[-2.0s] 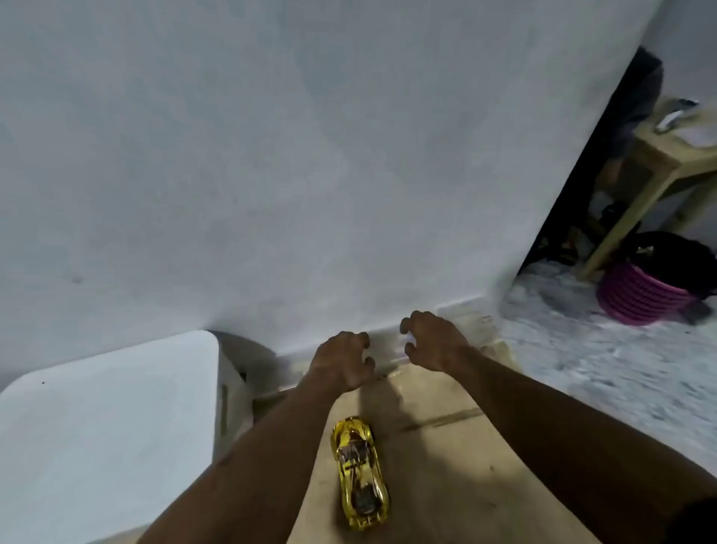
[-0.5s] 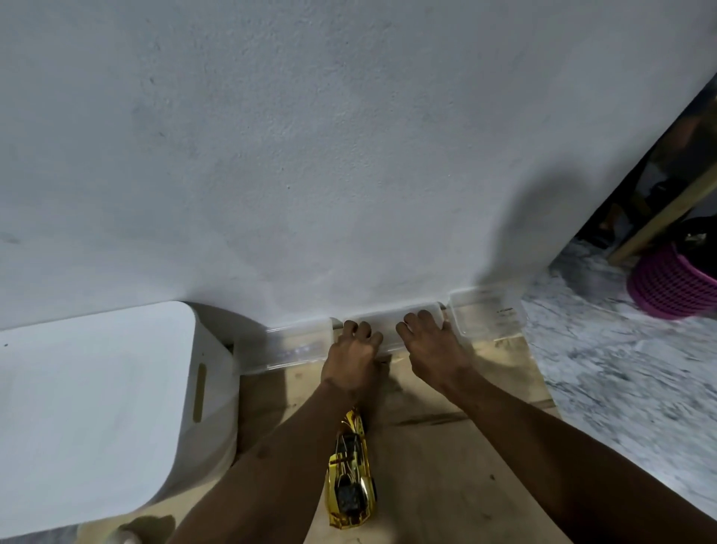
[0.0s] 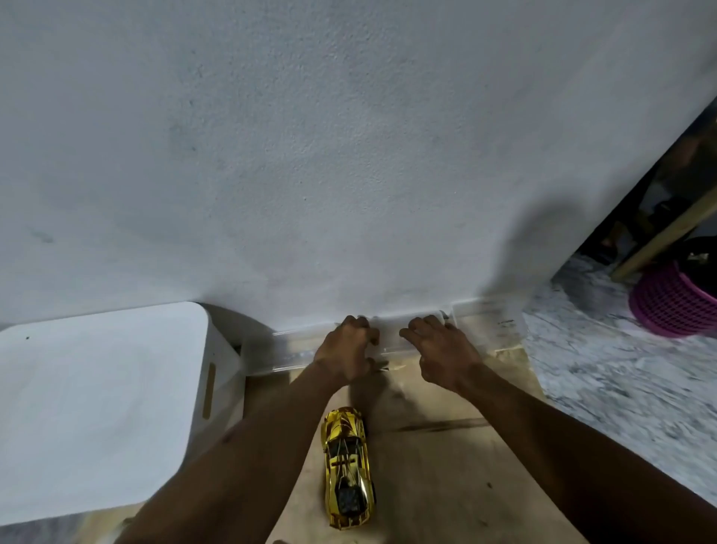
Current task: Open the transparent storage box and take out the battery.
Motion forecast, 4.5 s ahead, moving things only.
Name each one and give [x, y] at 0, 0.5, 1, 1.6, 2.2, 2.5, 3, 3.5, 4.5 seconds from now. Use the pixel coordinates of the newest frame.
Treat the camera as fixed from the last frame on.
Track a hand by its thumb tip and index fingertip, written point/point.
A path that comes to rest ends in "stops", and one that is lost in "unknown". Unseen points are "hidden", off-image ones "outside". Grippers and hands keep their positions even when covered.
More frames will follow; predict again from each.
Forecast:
blue and white batteries: hidden [412, 338] hidden hidden [399, 345] [413, 346] [419, 347] [413, 342] hidden
left hand: [377, 361]/[376, 339] [368, 321]/[374, 303] [369, 316]/[375, 301] [369, 315]/[374, 300] [369, 318]/[374, 303] [366, 331]/[371, 312] [368, 360]/[370, 337] [371, 355]/[366, 339] [367, 365]/[367, 343]
right hand: [429, 359]/[404, 332] [426, 338]/[422, 323] [402, 339]/[406, 335] [389, 337]/[390, 336] [381, 348]/[399, 347] [387, 343]/[413, 347] [418, 362]/[424, 352] [424, 353]/[419, 348] [390, 390]/[403, 382]

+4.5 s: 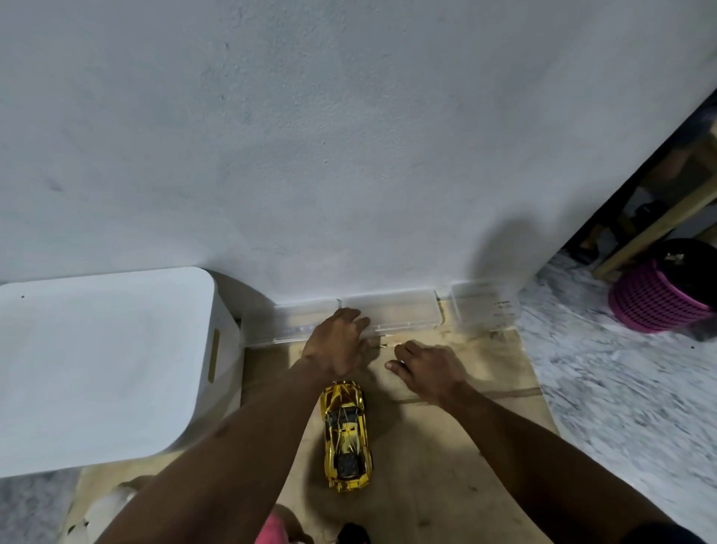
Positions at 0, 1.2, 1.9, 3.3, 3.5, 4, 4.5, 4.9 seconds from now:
clear-handled screwdriver: hidden hidden hidden [286, 333] [286, 333] [288, 331] [305, 328] [343, 335]
left hand: [368, 339]/[368, 318] [282, 352]/[284, 312] [278, 349]/[279, 305] [263, 309]/[269, 287] [264, 301]/[269, 281] [263, 300]/[268, 282] [261, 306]/[268, 285] [267, 342]/[271, 333]
right hand: [389, 364]/[401, 357] [328, 337]/[326, 326] [309, 341]/[296, 318] [320, 332]/[320, 320] [310, 327]/[306, 324] [314, 323]/[313, 319] [329, 332]/[315, 316] [361, 347]/[364, 335]

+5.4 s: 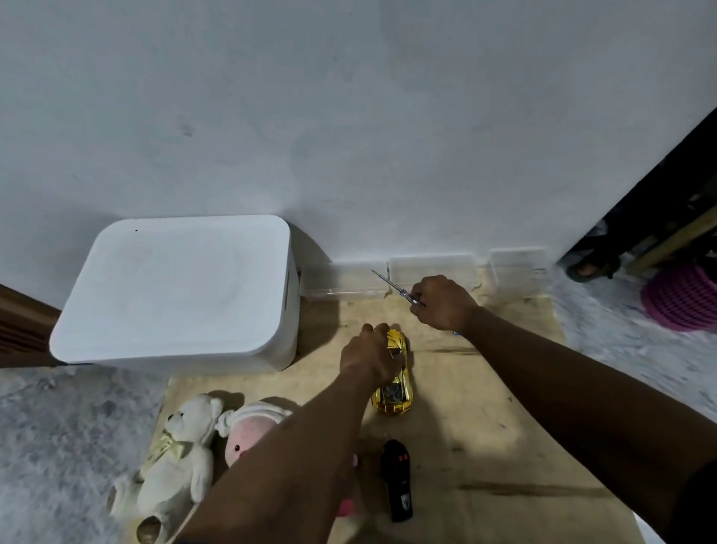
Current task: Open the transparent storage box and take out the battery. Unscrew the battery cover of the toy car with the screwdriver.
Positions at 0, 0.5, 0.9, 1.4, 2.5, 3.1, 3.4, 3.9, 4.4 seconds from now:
gold toy car: [394, 376] [393, 368] [379, 353] [369, 360] [368, 349] stops
clear-handled screwdriver: [402, 292] [409, 290] [404, 282] [406, 289] [410, 272] [388, 273] [383, 276] [381, 275] [370, 282]
left hand: [405, 354]/[385, 330] [403, 358]/[389, 319] [384, 330]/[393, 320] [375, 319]/[380, 319] [364, 332]/[374, 315] [361, 333]/[361, 318] [358, 330]/[370, 317] [356, 331]/[366, 317] [353, 330]/[363, 315]
right hand: [414, 306]/[417, 310] [418, 306]/[421, 307] [413, 298]/[417, 301] [418, 306]/[421, 308] [411, 258]/[410, 257] [388, 272]/[388, 255] [385, 274]/[384, 258] [383, 274]/[383, 260] [371, 281]/[374, 264]

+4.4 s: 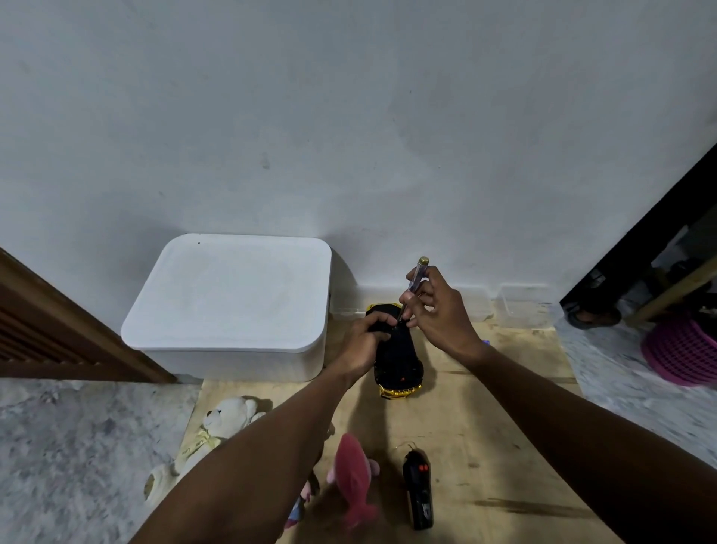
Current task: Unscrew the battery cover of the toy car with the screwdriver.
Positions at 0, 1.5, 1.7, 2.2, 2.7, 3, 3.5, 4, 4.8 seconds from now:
clear-handled screwdriver: [413, 288] [403, 289] [404, 288] [405, 288] [404, 286] [403, 284] stops
left hand: [385, 338]/[395, 325] [379, 337]/[384, 317] [376, 337]/[383, 317] [376, 336]/[382, 316] [377, 335]/[383, 315] [379, 335]/[385, 314] [375, 332]/[381, 312] stops
right hand: [407, 294]/[410, 279] [394, 286]/[404, 254] [403, 282]/[409, 253] [406, 287]/[412, 251] [406, 284]/[412, 247] [403, 280]/[406, 248] [406, 281]/[408, 243] [396, 279]/[404, 241] [394, 278]/[401, 243]

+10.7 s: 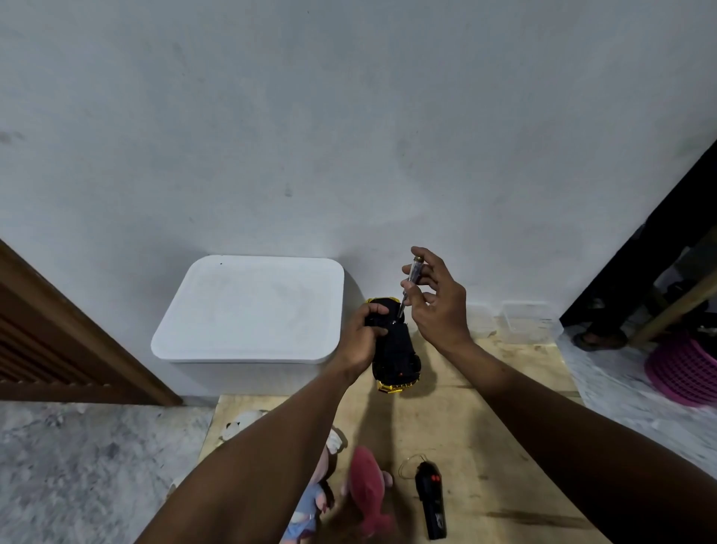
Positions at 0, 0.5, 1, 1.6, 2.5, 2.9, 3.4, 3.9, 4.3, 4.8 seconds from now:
gold toy car: [394, 347] [394, 348] [393, 347] [392, 346] [393, 347] [391, 346] [388, 347] [387, 342] [390, 341] [400, 376]
clear-handled screwdriver: [410, 286] [411, 287] [409, 286] [412, 284] [410, 285] [407, 285] [401, 285] [409, 277] [422, 280] [457, 396]
left hand: [382, 336]/[388, 314] [378, 335]/[394, 322] [380, 334]/[393, 322] [379, 332]/[392, 320] [379, 333]/[393, 320] [378, 335]/[392, 322] [375, 335]/[387, 323] [374, 328]/[390, 318] [379, 328]/[393, 315] [389, 364]/[401, 352]
right hand: [411, 284]/[414, 251] [417, 286]/[422, 250] [413, 281]/[421, 248] [416, 279]/[423, 246] [414, 280]/[422, 249] [408, 279]/[420, 250] [406, 285]/[410, 253] [412, 274]/[424, 240] [424, 275]/[438, 241] [456, 397]/[449, 370]

